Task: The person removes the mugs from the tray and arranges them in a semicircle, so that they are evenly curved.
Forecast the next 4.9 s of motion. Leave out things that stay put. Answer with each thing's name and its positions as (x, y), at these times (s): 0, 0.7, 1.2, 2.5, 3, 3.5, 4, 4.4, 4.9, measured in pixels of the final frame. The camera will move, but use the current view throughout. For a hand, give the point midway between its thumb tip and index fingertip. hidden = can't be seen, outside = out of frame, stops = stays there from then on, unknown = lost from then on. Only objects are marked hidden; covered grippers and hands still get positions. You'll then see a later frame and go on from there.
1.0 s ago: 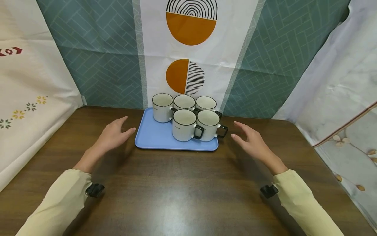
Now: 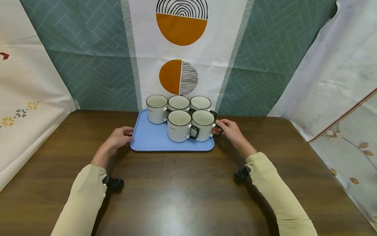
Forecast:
white mug with black handle: (203, 125) (202, 125) (202, 125) (219, 103) (235, 96) (236, 110) (236, 116) stops
right hand: (215, 122) (213, 129) (214, 129) (236, 107) (250, 100) (247, 112) (246, 118) (244, 118) (250, 107)

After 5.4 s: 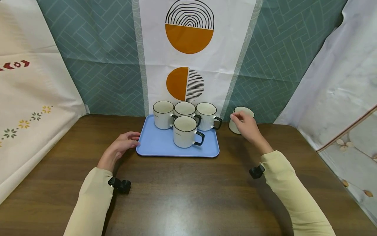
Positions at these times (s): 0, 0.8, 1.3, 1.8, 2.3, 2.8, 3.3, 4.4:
white mug with black handle: (185, 132) (185, 132) (185, 132) (185, 132) (185, 133) (194, 137) (219, 119) (275, 112)
right hand: (230, 116) (193, 136) (191, 137) (194, 136) (196, 136) (207, 139) (234, 124) (287, 115)

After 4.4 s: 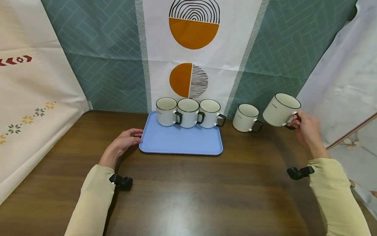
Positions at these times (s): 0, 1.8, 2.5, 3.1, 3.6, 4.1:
white mug with black handle: (281, 110) (267, 125) stops
right hand: (294, 114) (281, 127) (258, 110) (225, 113) (214, 116) (212, 119)

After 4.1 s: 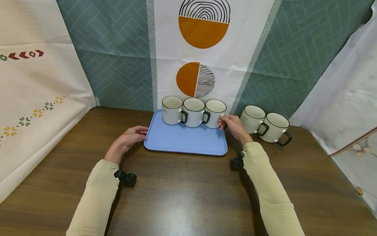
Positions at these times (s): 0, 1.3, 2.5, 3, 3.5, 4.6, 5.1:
white mug with black handle: (214, 113) (237, 100) (320, 125) (308, 140) (302, 143) (296, 142) (297, 142)
right hand: (218, 119) (249, 105) (339, 134) (325, 146) (317, 150) (304, 151) (304, 151)

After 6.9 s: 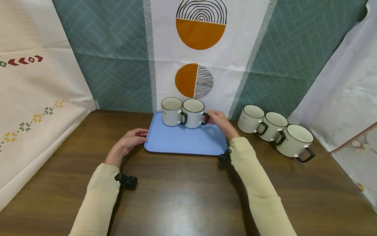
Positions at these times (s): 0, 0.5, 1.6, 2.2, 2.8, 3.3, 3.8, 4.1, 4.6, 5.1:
white mug with black handle: (193, 113) (192, 114) (197, 115) (209, 107) (231, 108) (260, 129) (284, 152) (290, 158) (295, 159) (297, 159)
right hand: (203, 113) (197, 116) (207, 116) (222, 110) (249, 112) (282, 135) (308, 159) (316, 165) (320, 166) (321, 166)

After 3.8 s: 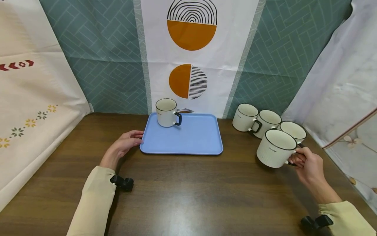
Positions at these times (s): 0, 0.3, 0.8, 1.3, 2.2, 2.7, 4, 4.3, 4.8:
white mug with black handle: (276, 149) (283, 155) (288, 156) stops
right hand: (301, 155) (308, 161) (313, 162) (313, 162) (321, 135) (256, 110) (171, 116) (168, 116) (172, 116)

